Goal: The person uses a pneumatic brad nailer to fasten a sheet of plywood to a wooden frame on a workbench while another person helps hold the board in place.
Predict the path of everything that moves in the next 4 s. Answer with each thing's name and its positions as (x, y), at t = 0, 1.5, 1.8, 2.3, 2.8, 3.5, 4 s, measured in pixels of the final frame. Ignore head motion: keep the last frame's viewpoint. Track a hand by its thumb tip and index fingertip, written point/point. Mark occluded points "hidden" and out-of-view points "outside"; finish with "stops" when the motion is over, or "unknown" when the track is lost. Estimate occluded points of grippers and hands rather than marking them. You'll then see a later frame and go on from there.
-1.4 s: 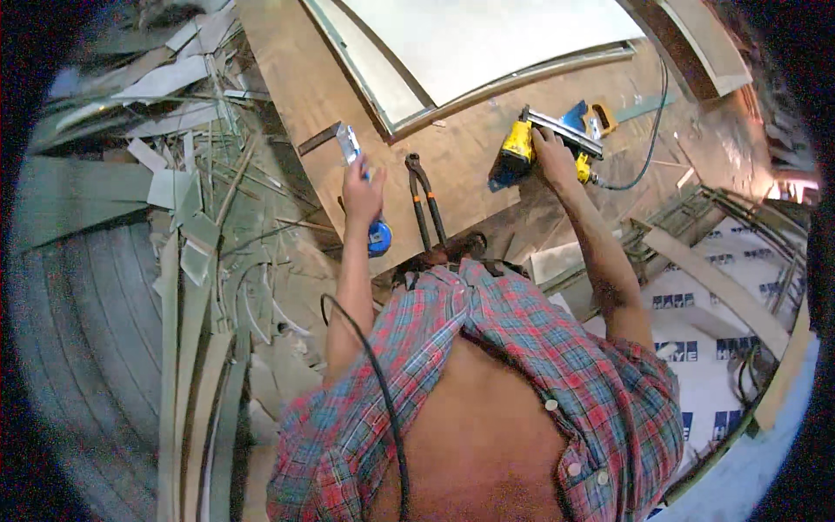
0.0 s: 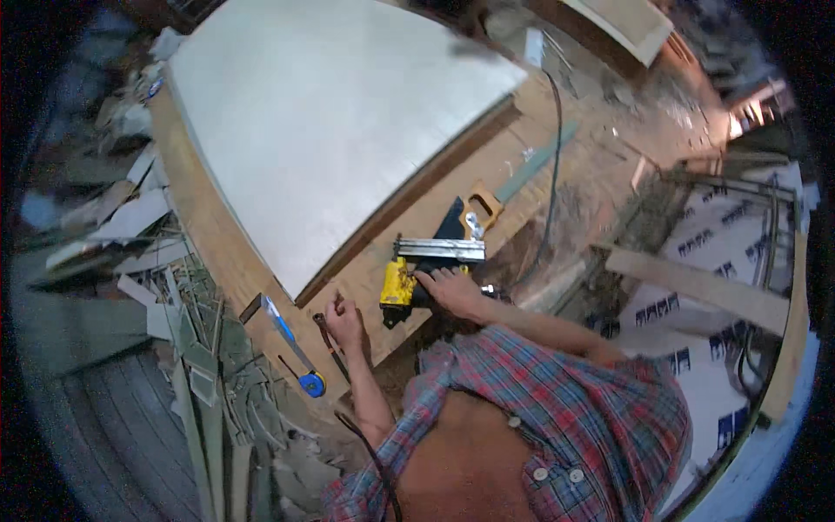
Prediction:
yellow pneumatic brad nailer: (424, 274) (605, 135) (606, 138) (606, 142) (609, 141) (575, 137) (565, 132)
large pale plywood sheet: (326, 130) (384, 60) (386, 51) (397, 49) (424, 44) (386, 70) (349, 152)
left hand: (348, 293)/(337, 285) (498, 116)/(492, 93) (493, 117)/(492, 93) (498, 117)/(492, 98) (496, 118)/(498, 105) (436, 129)/(422, 113) (300, 266)/(287, 275)
right hand: (435, 288)/(419, 266) (606, 155)/(605, 149) (608, 157)/(607, 150) (610, 158)/(610, 150) (614, 154)/(617, 152) (579, 164)/(573, 128) (547, 128)/(542, 117)

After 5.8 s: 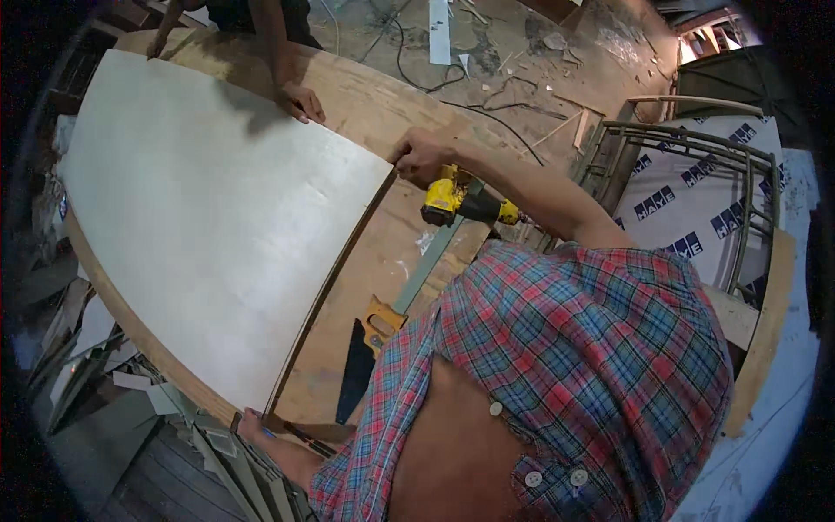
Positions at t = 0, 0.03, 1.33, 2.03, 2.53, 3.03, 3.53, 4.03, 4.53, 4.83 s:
large pale plywood sheet: (215, 215) (215, 217) (256, 155) (203, 169) (188, 212) (206, 227) (214, 225) (218, 217) (207, 234) (217, 225)
left hand: (245, 404)/(256, 413) (245, 405)/(255, 414) (360, 217)/(354, 189) (365, 212)/(354, 185) (244, 381)/(242, 393) (239, 396)/(244, 403) (244, 400)/(253, 411) (252, 406)/(259, 414) stops
right hand: (399, 166)/(392, 164) (398, 168)/(391, 166) (384, 192)/(381, 191) (384, 194)/(382, 187) (386, 173)/(388, 172) (392, 159)/(393, 156) (389, 158)/(390, 155) (389, 162)/(392, 161) (383, 165)/(386, 160) (391, 161)/(393, 159)

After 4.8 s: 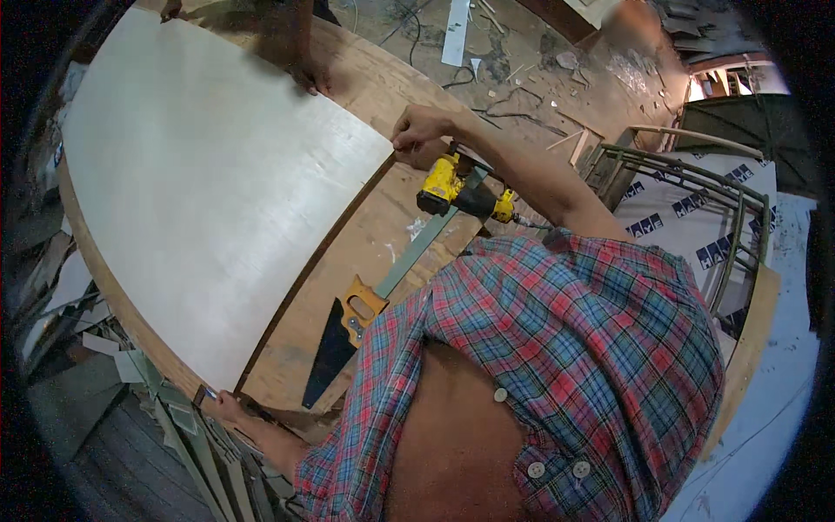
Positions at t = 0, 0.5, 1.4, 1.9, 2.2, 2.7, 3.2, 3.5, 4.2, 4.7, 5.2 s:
large pale plywood sheet: (213, 183) (215, 180) (195, 187) (216, 174) (224, 157) (223, 156) (225, 149) (233, 142) (225, 151) (215, 180) (219, 188)
left hand: (218, 383)/(224, 391) (222, 387)/(227, 392) (233, 363)/(221, 365) (337, 211)/(307, 180) (344, 206)/(308, 175) (343, 213)/(307, 181) (358, 204)/(322, 169) (374, 178)/(352, 147) (370, 184)/(352, 152) (319, 238)/(306, 220) (321, 226)/(309, 209)
right hand: (395, 143)/(397, 142) (390, 141)/(393, 140) (389, 151)/(384, 149) (381, 161)/(373, 154) (381, 159)/(375, 155) (380, 158)/(376, 159) (359, 148)/(363, 141) (356, 152)/(361, 147) (381, 163)/(362, 144) (378, 168)/(364, 153) (382, 155)/(370, 145)

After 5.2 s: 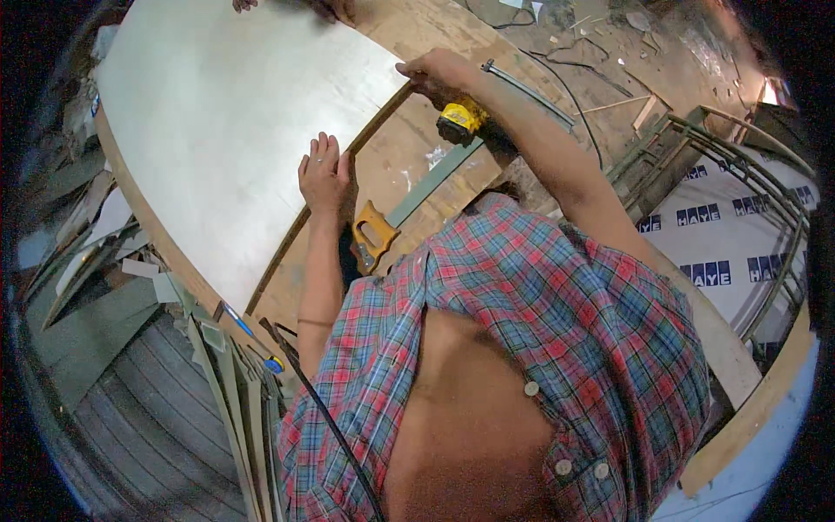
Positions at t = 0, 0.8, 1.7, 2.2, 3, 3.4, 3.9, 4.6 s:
yellow pneumatic brad nailer: (478, 120) (483, 116) (483, 118) (484, 121) (488, 114) (489, 115) (489, 120) (510, 79)
large pale plywood sheet: (235, 117) (216, 127) (223, 101) (218, 100) (232, 98) (233, 97) (220, 93) (230, 123)
left hand: (344, 150)/(332, 133) (384, 96)/(386, 78) (388, 108)/(383, 85) (389, 116)/(385, 88) (394, 101)/(386, 77) (401, 86)/(385, 71) (388, 87)/(387, 75) (391, 80)/(396, 64)
right hand: (413, 78)/(400, 67) (479, 124)/(478, 98) (487, 139)/(481, 110) (487, 141)/(481, 113) (483, 125)/(482, 106) (486, 118)/(486, 100) (488, 143)/(491, 103) (522, 103)/(511, 79)

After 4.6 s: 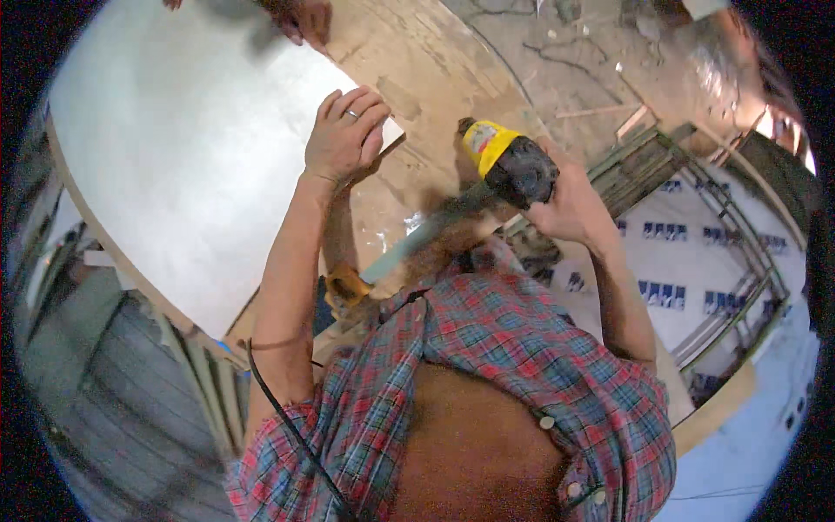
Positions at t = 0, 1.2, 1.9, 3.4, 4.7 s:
yellow pneumatic brad nailer: (511, 166) (462, 118) (473, 114) (481, 108) (533, 125)
large pale plywood sheet: (196, 150) (232, 209) stops
left hand: (377, 123)/(385, 104) (390, 115)/(396, 89) (389, 111)/(397, 89) (387, 112)/(396, 88) (377, 108)/(385, 75)
right hand: (517, 198)/(512, 162) (473, 142)/(465, 122) (485, 134)/(469, 112) (491, 130)/(479, 103) (542, 162)/(542, 133)

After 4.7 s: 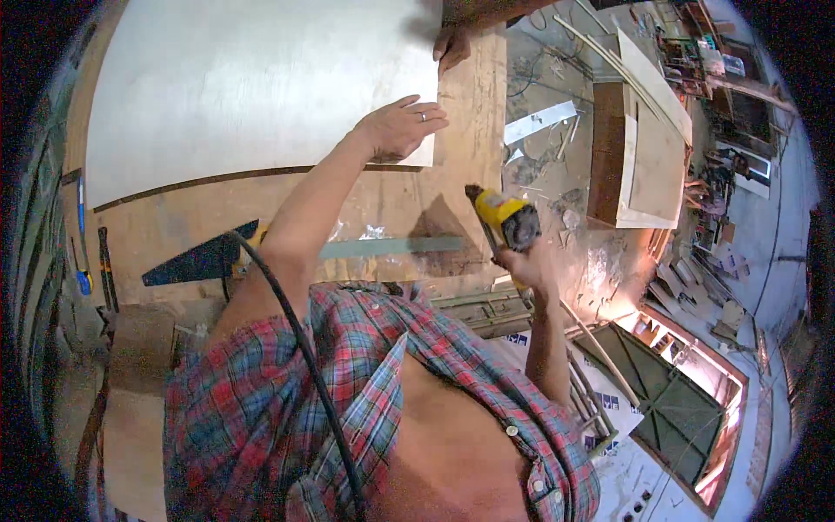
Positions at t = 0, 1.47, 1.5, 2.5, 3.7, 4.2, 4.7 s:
yellow pneumatic brad nailer: (506, 222) (309, 218) (287, 214) (300, 231) (292, 233) (310, 222) (306, 221)
left hand: (417, 134)/(445, 121) (128, 187)/(112, 172) (121, 190)/(106, 177) (130, 189)/(130, 177) (142, 188)/(143, 175) (143, 180)/(142, 165) (141, 179)/(142, 164)
right hand: (498, 247)/(506, 231) (330, 245)/(309, 192) (314, 240)/(290, 191) (300, 245)/(294, 207) (282, 242)/(288, 208) (305, 235)/(308, 201) (301, 228)/(302, 201)

